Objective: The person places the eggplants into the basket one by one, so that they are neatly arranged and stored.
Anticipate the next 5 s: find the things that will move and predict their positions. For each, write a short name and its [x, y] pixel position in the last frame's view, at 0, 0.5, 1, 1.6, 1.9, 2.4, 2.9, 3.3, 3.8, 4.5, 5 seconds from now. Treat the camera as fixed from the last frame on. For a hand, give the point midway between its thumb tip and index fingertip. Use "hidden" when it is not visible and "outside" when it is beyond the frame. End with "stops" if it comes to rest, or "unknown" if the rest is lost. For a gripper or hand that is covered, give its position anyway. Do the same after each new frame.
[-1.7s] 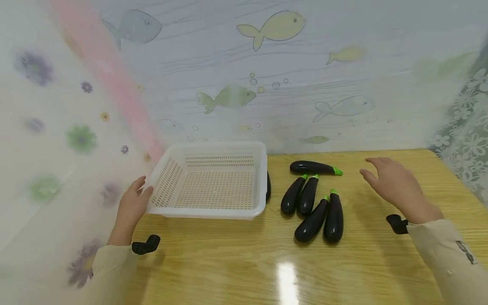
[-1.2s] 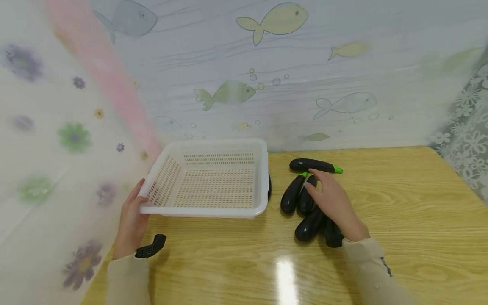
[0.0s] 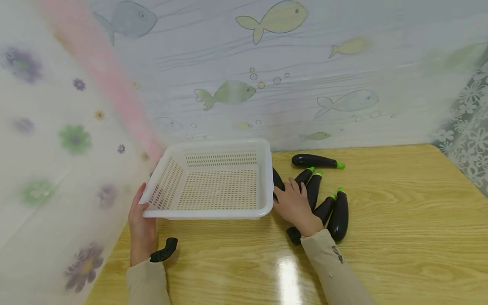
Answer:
dark eggplant with green stem: [278, 183] [282, 186] [287, 170] [298, 161] [300, 162] [306, 157] [301, 157] [283, 157] [263, 160] [252, 172] [253, 171]
right hand: [268, 193] [278, 194] [291, 171] [305, 162] [306, 164] [309, 159] [301, 155] [285, 152] [263, 156] [252, 161] [245, 166]

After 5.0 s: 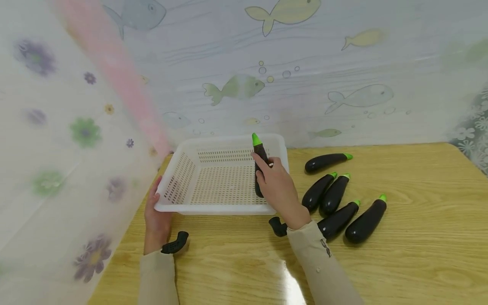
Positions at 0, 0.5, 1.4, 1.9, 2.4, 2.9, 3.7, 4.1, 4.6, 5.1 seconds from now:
dark eggplant with green stem: [261, 168] [258, 176] [261, 180] [255, 184] stops
right hand: [252, 163] [250, 173] [256, 187] [253, 183] [249, 175] [256, 176] [278, 185] [297, 178] [332, 174] [355, 178]

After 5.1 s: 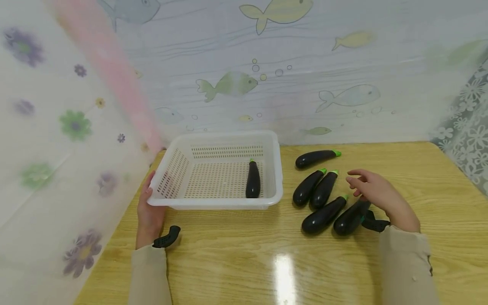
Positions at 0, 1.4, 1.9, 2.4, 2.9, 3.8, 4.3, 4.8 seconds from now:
dark eggplant with green stem: [353, 215] [351, 214] [356, 202] [364, 186] [367, 177] [365, 174] [361, 168] [351, 166]
right hand: [343, 174] [352, 190] [360, 179] [373, 161] [370, 156] [362, 163] [362, 155] [349, 150]

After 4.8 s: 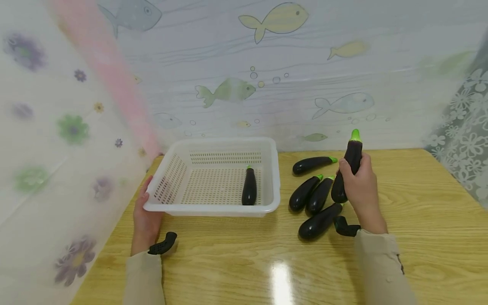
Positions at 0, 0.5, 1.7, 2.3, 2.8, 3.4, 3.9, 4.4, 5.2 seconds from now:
dark eggplant with green stem: [348, 169] [326, 167] [289, 168] [267, 167] [259, 175] [258, 184] [257, 189] [250, 189] [250, 188]
right hand: [345, 155] [322, 151] [292, 150] [262, 155] [250, 169] [250, 177] [250, 178] [251, 175] [258, 170]

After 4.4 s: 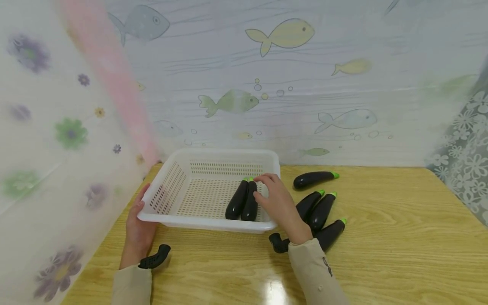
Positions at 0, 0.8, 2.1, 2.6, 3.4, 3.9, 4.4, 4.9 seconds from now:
dark eggplant with green stem: [327, 236] [327, 236] [327, 236] [327, 236] [324, 238] [328, 228] [340, 217] [347, 213]
right hand: [252, 186] [259, 182] [312, 186] [329, 195] [329, 213] [329, 210] [339, 195] [349, 188]

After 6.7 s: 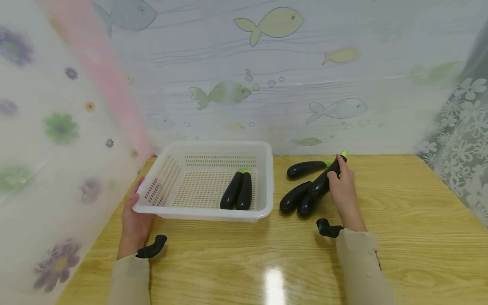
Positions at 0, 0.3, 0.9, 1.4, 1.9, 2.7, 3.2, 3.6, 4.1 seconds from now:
dark eggplant with green stem: [326, 177] [315, 175] [304, 170] [300, 164] [285, 162] [260, 172] [254, 180] [252, 183] [251, 184]
right hand: [334, 161] [323, 159] [312, 155] [309, 151] [289, 148] [253, 161] [246, 170] [242, 177] [242, 180]

